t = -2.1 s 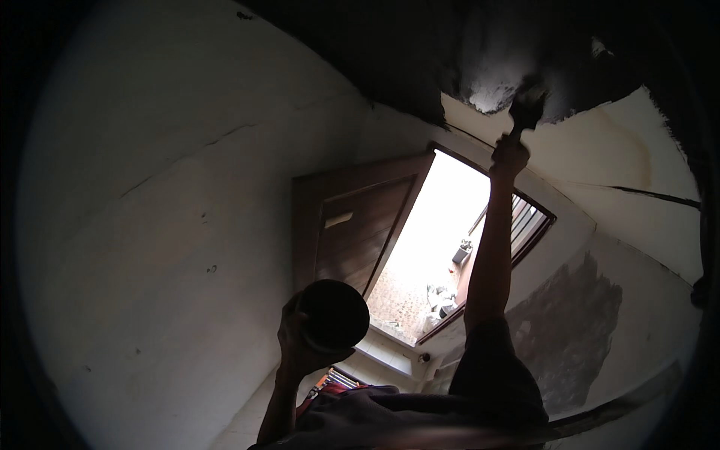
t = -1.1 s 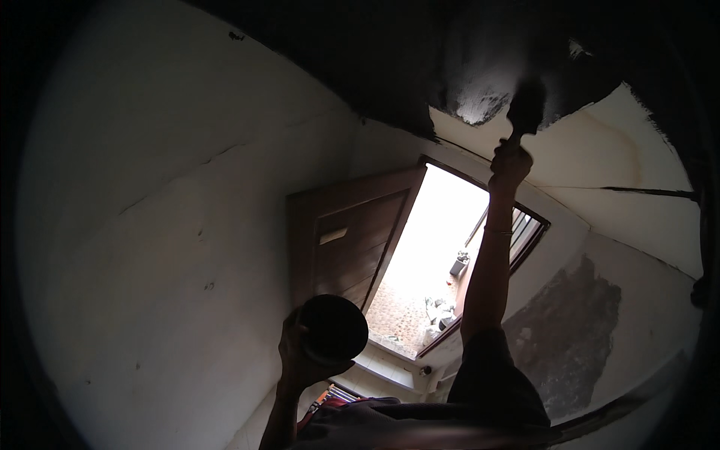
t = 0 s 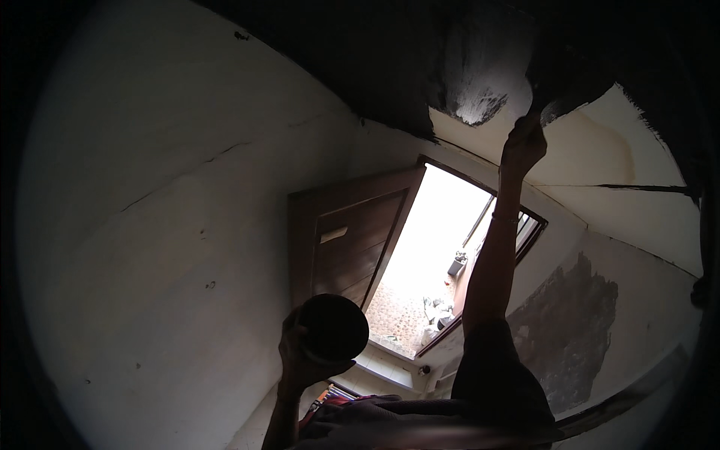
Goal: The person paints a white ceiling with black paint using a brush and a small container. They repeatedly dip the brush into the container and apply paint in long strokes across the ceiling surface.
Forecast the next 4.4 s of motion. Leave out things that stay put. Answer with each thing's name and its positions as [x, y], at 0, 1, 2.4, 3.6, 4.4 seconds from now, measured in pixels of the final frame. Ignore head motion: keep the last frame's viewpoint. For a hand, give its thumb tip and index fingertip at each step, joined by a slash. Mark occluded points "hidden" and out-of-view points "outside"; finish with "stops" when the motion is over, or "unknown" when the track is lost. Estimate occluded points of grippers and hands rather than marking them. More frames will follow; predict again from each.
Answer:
wide paintbrush: [544, 92] [548, 113] [594, 117] [536, 135] [514, 131]
small round paint container: [332, 331] [335, 331] [338, 331] [344, 319] [340, 310]
left hand: [350, 359]/[309, 321] [355, 360]/[314, 318] [356, 360]/[315, 319] [357, 353]/[322, 311] [359, 341]/[321, 304]
right hand: [534, 112]/[516, 125] [533, 137]/[515, 148] [578, 141]/[554, 153] [518, 157]/[507, 166] [511, 145]/[499, 154]

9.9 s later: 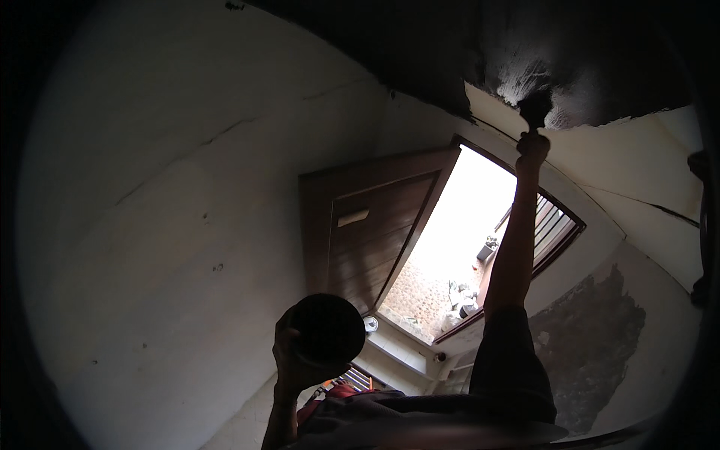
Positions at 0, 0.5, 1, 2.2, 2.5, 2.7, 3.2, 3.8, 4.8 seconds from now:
wide paintbrush: [534, 116] [561, 107] [525, 146] [546, 153] [595, 113] [665, 150] [541, 167] [370, 303] [366, 317]
small round paint container: hidden [325, 333] [324, 335] [328, 332] [336, 330] [335, 338] [327, 345] [328, 320] [355, 322]
right hand: [531, 124]/[525, 135] [545, 137]/[540, 138] [523, 148]/[511, 156] [541, 157]/[532, 162] [597, 144]/[585, 145] [632, 170]/[612, 168] [544, 174]/[529, 190] [407, 305]/[409, 308] [367, 325]/[368, 319]

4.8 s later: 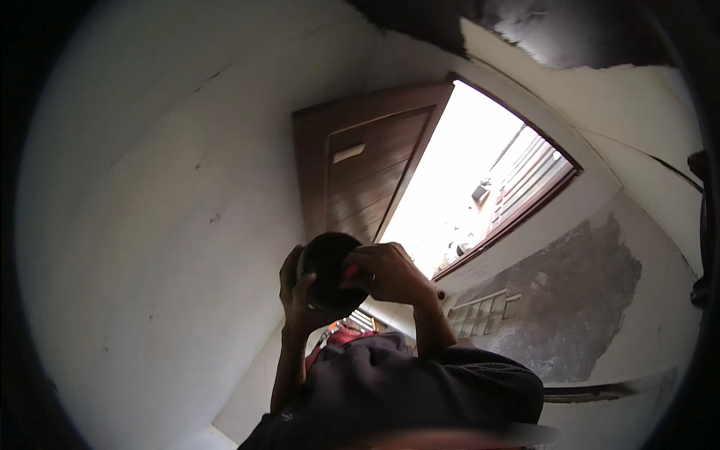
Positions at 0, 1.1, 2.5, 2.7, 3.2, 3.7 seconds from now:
wide paintbrush: [343, 271] [388, 258] [439, 238] [440, 238] [435, 245] [434, 242]
small round paint container: [333, 276] [345, 279] [347, 297] stops
left hand: [353, 299]/[314, 269] [364, 307]/[323, 271] [367, 319]/[330, 294] stops
right hand: [345, 279]/[346, 273] [434, 247]/[434, 236] [517, 242]/[527, 214] [517, 241]/[531, 213] [514, 245]/[526, 217] [511, 242]/[523, 216]

